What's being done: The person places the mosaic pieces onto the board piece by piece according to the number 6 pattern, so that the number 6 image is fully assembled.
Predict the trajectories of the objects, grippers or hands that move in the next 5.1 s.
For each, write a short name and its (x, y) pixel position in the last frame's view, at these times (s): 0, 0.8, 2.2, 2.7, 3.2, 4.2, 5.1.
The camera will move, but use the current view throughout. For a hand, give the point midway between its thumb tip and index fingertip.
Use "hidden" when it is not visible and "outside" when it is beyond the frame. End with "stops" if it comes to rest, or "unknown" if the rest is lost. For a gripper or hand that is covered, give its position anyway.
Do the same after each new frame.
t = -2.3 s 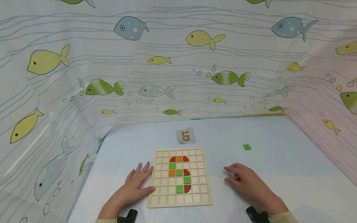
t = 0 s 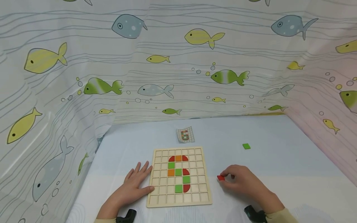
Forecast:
red quarter-circle mosaic tile: (221, 178) (193, 182) (171, 188) stops
right hand: (218, 181) (190, 185) (166, 192) (166, 193) (171, 188) (214, 161) (235, 148)

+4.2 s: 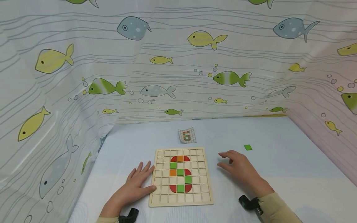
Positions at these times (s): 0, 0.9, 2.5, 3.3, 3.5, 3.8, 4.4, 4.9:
green square mosaic tile: (248, 147) hidden (239, 146) (219, 156) (214, 160) (202, 166) (182, 179) (175, 180)
right hand: (216, 161) (237, 149) (237, 147) (215, 158) (210, 161) (198, 168) (177, 180) (170, 182)

